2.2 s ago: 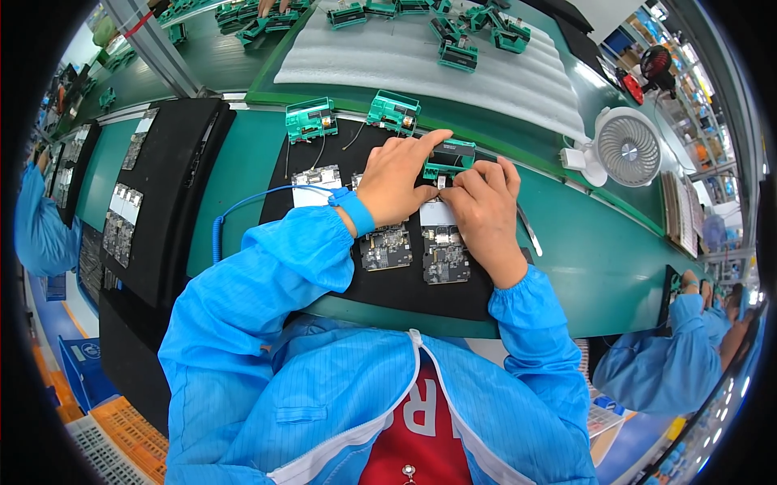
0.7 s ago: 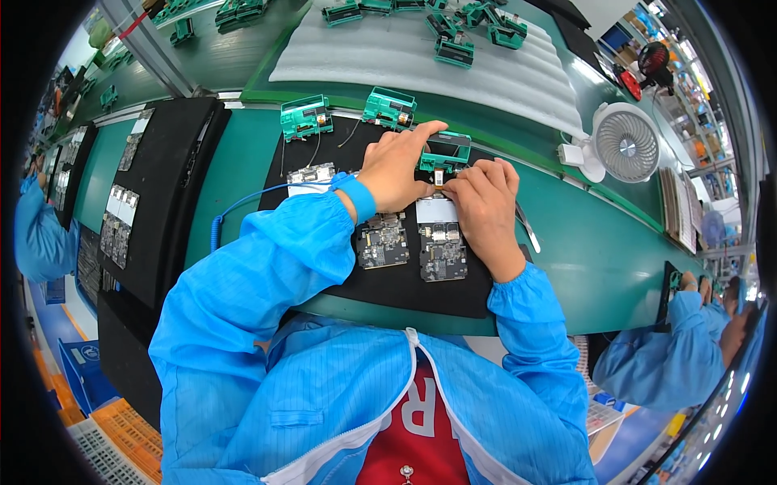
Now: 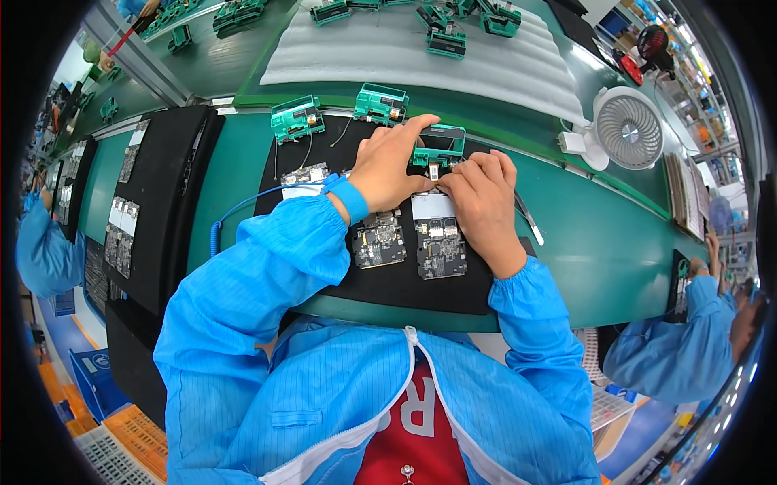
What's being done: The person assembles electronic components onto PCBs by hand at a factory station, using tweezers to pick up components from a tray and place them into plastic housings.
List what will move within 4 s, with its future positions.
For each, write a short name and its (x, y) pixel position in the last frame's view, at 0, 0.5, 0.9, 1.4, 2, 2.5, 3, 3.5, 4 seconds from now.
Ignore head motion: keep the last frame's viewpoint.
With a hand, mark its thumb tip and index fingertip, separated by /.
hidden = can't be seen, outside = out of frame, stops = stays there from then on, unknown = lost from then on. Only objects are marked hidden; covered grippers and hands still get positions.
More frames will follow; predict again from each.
left hand: (428, 187)/(434, 122) (426, 188)/(434, 122) (423, 187)/(433, 122) (424, 186)/(432, 120) (425, 187)/(436, 121) (426, 187)/(435, 121) (419, 183)/(396, 106) stops
right hand: (447, 188)/(449, 182) (444, 188)/(447, 182) (443, 187)/(446, 180) (448, 186)/(470, 140) (444, 188)/(461, 145) (442, 185)/(457, 146) (440, 184)/(457, 143) (434, 182)/(456, 141) (433, 180)/(455, 139)

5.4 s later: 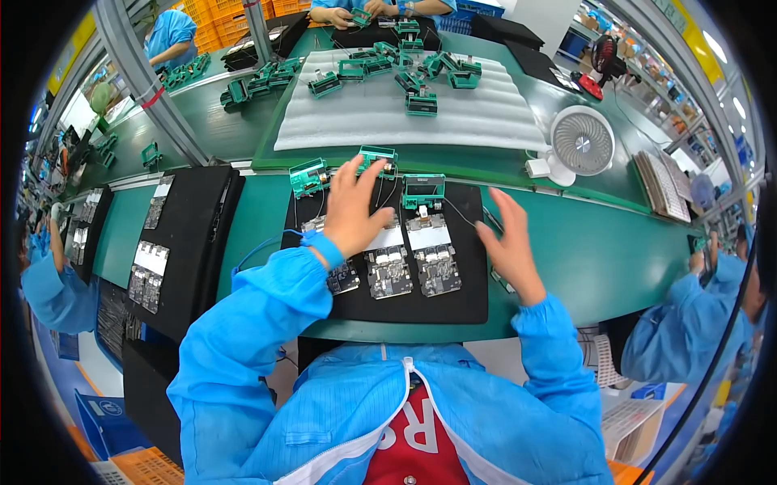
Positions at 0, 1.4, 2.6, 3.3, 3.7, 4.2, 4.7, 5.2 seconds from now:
green plastic housing: (379, 161) (383, 190) (386, 191) (384, 192) (392, 195) stops
small black and green tool: (503, 279) (387, 291) (387, 292) (388, 292) (389, 291) (405, 224) (402, 221) (396, 226)
left hand: (386, 211)/(381, 160) (386, 217)/(377, 171) (386, 218)/(384, 172) (388, 220)/(381, 174) (387, 222)/(387, 179) (383, 218)/(388, 171) (383, 216)/(388, 169) (383, 220)/(393, 179)
right hand: (482, 227)/(495, 191) (388, 299)/(389, 282) (387, 297)/(389, 280) (388, 297)/(386, 279) (387, 297)/(389, 280) (406, 235)/(400, 218) stops

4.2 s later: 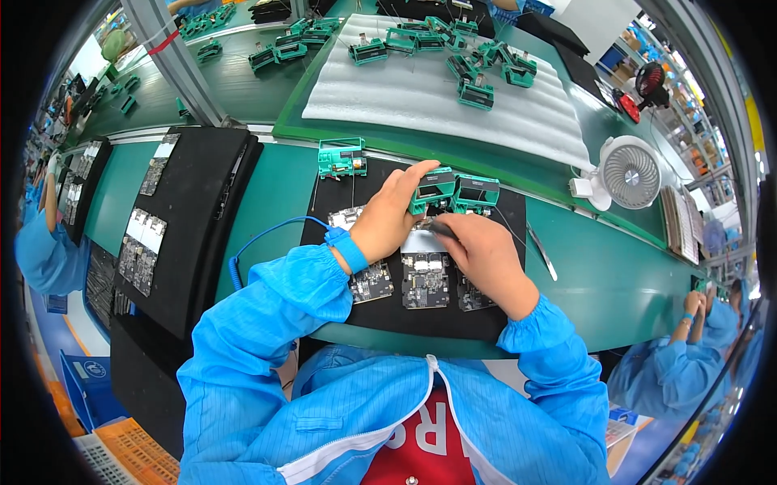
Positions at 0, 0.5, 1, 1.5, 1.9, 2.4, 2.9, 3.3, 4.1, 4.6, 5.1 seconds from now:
green plastic housing: (433, 190) (432, 190) (435, 196) (436, 196) (438, 197) (441, 196) (415, 187) stops
green plastic housing: (342, 159) (342, 159) (342, 159) (342, 159) (342, 159) (342, 159) (353, 152) (359, 148) (337, 188) stops
circuit board with white label: (367, 274) (367, 274) (367, 274) (367, 274) (367, 274) (367, 274) (367, 274) (351, 262) (358, 262) stops
small black and green tool: (442, 228) (438, 224) (429, 228) (437, 230) (439, 233) (438, 228) (447, 228) (395, 283) (379, 308) stops
left hand: (414, 214)/(430, 165) (415, 213)/(432, 164) (414, 218)/(434, 174) (414, 223)/(438, 171) (412, 224)/(441, 175) (417, 218)/(445, 172) (381, 155)/(371, 108) (365, 161)/(349, 124) (343, 214)/(326, 165) stops
right hand: (442, 241)/(440, 223) (442, 234)/(441, 222) (443, 235)/(435, 224) (448, 237)/(436, 224) (450, 240)/(439, 225) (452, 235)/(444, 224) (452, 237)/(446, 228) (399, 290)/(395, 281) (379, 315)/(379, 301) stops

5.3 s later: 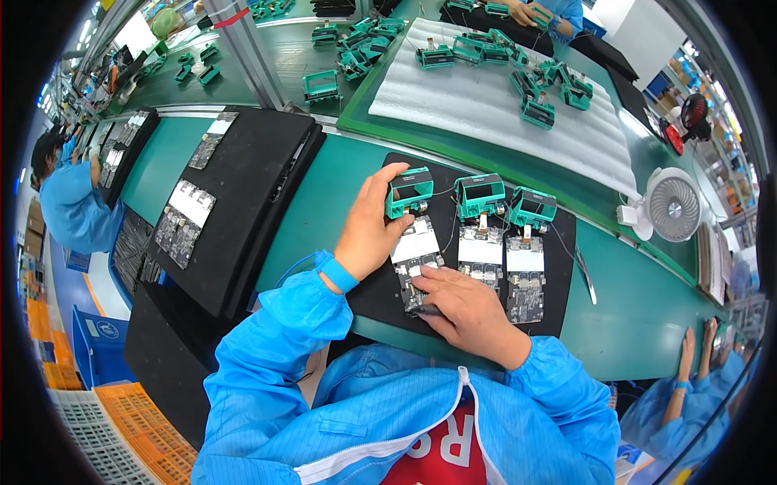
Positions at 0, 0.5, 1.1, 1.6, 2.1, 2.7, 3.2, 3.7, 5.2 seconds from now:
green plastic housing: (533, 209) (533, 209) (533, 209) (533, 209) (533, 209) (533, 209) (654, 284) (678, 307) hidden
green plastic housing: (480, 196) (480, 196) (480, 196) (480, 196) (480, 196) (480, 196) (630, 269) (668, 297) hidden
green plastic housing: (409, 192) (411, 193) (412, 197) (397, 194) (416, 184) (405, 180) (589, 248) (658, 286) hidden
circuit board with white label: (526, 278) (526, 278) (526, 278) (526, 278) (526, 278) (526, 278) (651, 341) hidden hidden
circuit board with white label: (481, 259) (481, 259) (481, 259) (481, 259) (481, 259) (481, 259) (630, 333) hidden hidden
circuit board with white label: (419, 262) (419, 271) (419, 271) (417, 267) (421, 258) (421, 258) (593, 320) hidden hidden
black foam mat: (465, 258) (465, 258) (465, 258) (465, 258) (465, 258) (480, 268) (600, 327) (648, 324) hidden
small black and green tool: (427, 309) (426, 222) (444, 262) (458, 296) (577, 313) (583, 323) stops
black foam mat: (229, 199) (229, 199) (229, 199) (229, 199) (229, 199) (229, 199) (229, 199) (229, 199) (348, 244)
circuit board with white label: (212, 139) (212, 139) (212, 139) (212, 139) (212, 139) (212, 139) (212, 139) (212, 139) (366, 169)
circuit board with white label: (175, 217) (175, 217) (175, 217) (175, 217) (175, 217) (175, 217) (175, 217) (175, 217) (266, 202)
circuit board with white label: (193, 230) (193, 230) (193, 230) (193, 230) (193, 230) (193, 230) (193, 230) (193, 230) (278, 251)
left hand: (406, 220)/(403, 167) (403, 220)/(406, 166) (398, 223)/(411, 170) (396, 223)/(391, 172) (415, 202)/(393, 150) (369, 166)/(353, 127) (478, 258)/(482, 191) (408, 295)/(419, 261) (258, 346)/(235, 310)
right hand: (426, 316)/(432, 304) (430, 238)/(429, 222) (427, 238)/(423, 230) (469, 300)/(468, 283) (548, 333)/(572, 309) (470, 320)/(457, 314) (618, 376)/(619, 362) (647, 357)/(656, 353) (484, 281)/(503, 263)

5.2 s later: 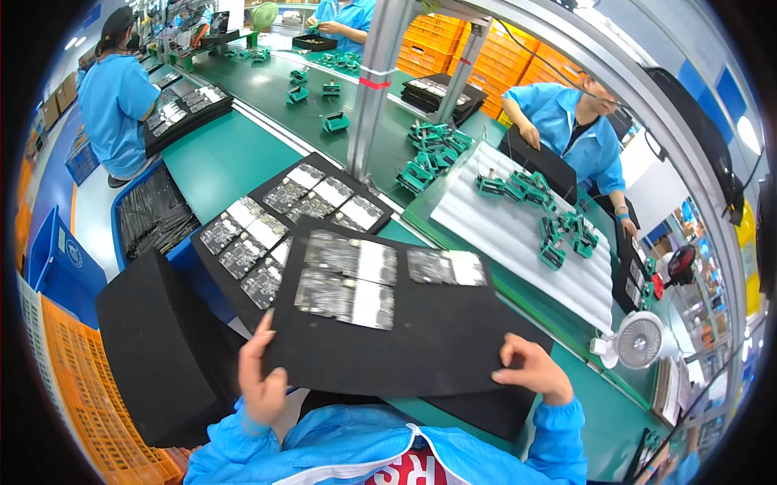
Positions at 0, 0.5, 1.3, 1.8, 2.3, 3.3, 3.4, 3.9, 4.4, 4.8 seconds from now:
metal tweezers: (557, 384) (557, 384) (557, 384) (555, 376) (526, 375) (508, 366) (501, 363) (495, 357) (492, 353) (477, 332)
black foam mat: (395, 315) (483, 350) (476, 344) stops
circuit board with white label: (447, 267) (547, 338) (520, 377) stops
circuit board with white label: (350, 256) (491, 299) (467, 332) (460, 338) stops
circuit board with white label: (345, 299) (470, 327) (488, 360) stops
left hand: (275, 370)/(271, 331) (453, 315)/(473, 290) (445, 378)/(458, 352) (483, 412)/(512, 385) (490, 411)/(511, 388) (478, 407)/(497, 380) (471, 405)/(490, 377) (471, 403)/(487, 377) (470, 402)/(487, 376) (457, 383)/(467, 352)
right hand: (486, 371)/(504, 360) (527, 376)/(539, 359) (478, 424)/(492, 402) (553, 384)/(562, 384) (521, 380)/(528, 377) (504, 371)/(509, 365) (496, 367)/(502, 362) (492, 362)/(497, 358) (492, 364)/(497, 353) (473, 337)/(479, 331)

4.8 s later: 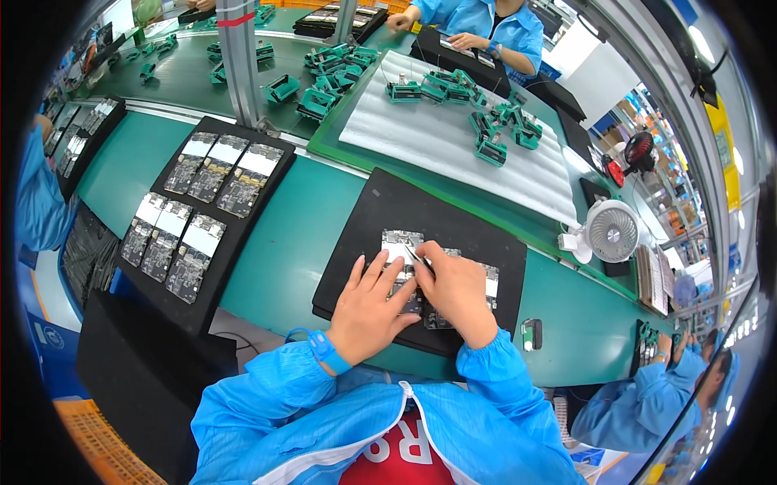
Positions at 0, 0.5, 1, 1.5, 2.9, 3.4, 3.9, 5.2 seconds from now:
metal tweezers: (419, 258) (404, 256) (539, 267) hidden hidden (576, 309) stops
bunch of green plastic housings: hidden hidden (315, 100) (316, 104) (326, 91) (431, 163) (440, 198) (428, 186)
green plastic housing: hidden hidden hidden hidden hidden (452, 164) (454, 224) (496, 245)
left hand: (415, 320)/(416, 282) (406, 316)/(409, 286) (400, 281)/(407, 247) (296, 108)/(317, 86) (304, 101)/(309, 96) (390, 155)/(405, 158) (387, 172)/(421, 168) (493, 250)/(501, 225)
right hand: (418, 263)/(423, 256) (406, 268)/(407, 248) (532, 278)/(538, 264) (532, 297)/(541, 281) (532, 302)/(540, 286) (526, 292)/(536, 278) (524, 289)/(534, 275) (516, 329)/(526, 320)

